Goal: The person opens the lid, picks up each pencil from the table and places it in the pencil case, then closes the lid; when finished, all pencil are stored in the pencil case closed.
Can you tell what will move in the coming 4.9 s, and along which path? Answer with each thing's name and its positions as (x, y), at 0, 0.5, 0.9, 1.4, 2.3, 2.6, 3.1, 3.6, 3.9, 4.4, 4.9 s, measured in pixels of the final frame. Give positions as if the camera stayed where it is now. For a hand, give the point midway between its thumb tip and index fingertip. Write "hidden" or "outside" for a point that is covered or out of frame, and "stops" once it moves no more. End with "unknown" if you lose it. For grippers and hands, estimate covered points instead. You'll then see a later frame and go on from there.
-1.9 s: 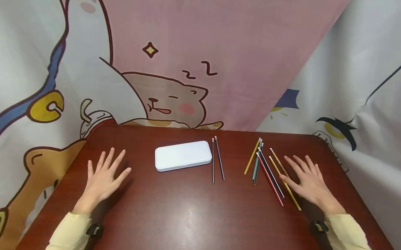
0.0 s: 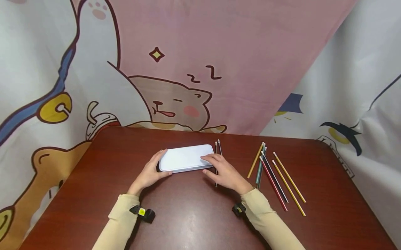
right hand: (206, 165) (199, 163) (197, 161) (197, 160) (198, 154) (197, 156) (207, 156) (217, 155) (217, 152) (217, 138) (217, 129)

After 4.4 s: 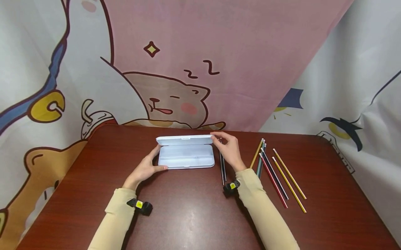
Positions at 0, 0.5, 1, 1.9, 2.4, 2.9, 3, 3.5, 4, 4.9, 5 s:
white pencil case: (185, 153) (186, 148) (186, 149) (186, 147) (187, 145) stops
right hand: (215, 136) (216, 127) (217, 128) (218, 127) (228, 135) (250, 143) (255, 144) (281, 157) (299, 170) (303, 179) (303, 179)

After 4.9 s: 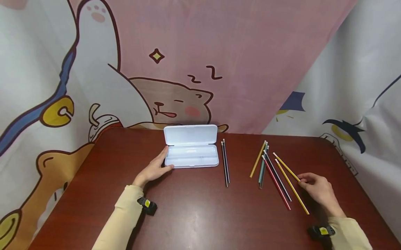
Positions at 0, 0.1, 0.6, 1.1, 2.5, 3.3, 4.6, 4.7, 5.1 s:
yellow pencil: (291, 172) (291, 171) (285, 164) (269, 157) (213, 154) (195, 152) hidden hidden hidden
right hand: (305, 181) (306, 180) (302, 170) (284, 163) (226, 154) (208, 152) (210, 150) (211, 150) (219, 155)

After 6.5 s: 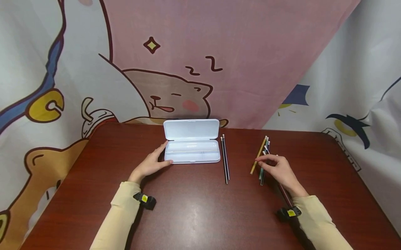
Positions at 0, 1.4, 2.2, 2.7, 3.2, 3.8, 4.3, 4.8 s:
yellow pencil: hidden (293, 183) (280, 180) (266, 174) (252, 167) (237, 165) (222, 159) (207, 152)
right hand: (262, 162) (292, 175) (281, 173) (268, 170) (254, 165) (237, 163) (224, 159) (209, 152)

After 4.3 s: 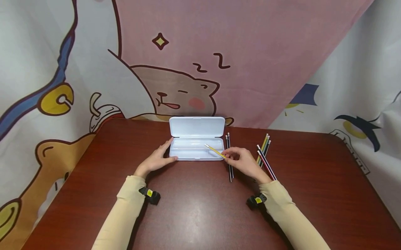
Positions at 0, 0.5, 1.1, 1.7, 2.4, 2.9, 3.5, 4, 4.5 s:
yellow pencil: (227, 158) (212, 150) (203, 145) (197, 145) stops
right hand: (229, 157) (214, 150) (207, 145) (199, 145) (199, 147) (201, 145) (204, 150) (210, 158) (223, 160)

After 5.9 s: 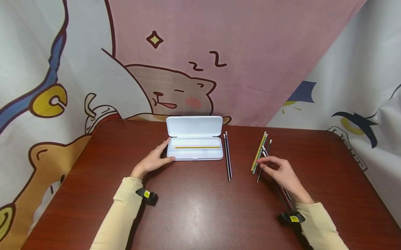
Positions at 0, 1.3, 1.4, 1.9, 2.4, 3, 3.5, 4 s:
dark blue striped pencil: hidden (273, 172) (275, 169) (274, 163) (265, 160) (242, 159) (224, 151) (213, 145)
right hand: (263, 164) (278, 168) (280, 167) (279, 163) (270, 161) (247, 159) (230, 152) (220, 146)

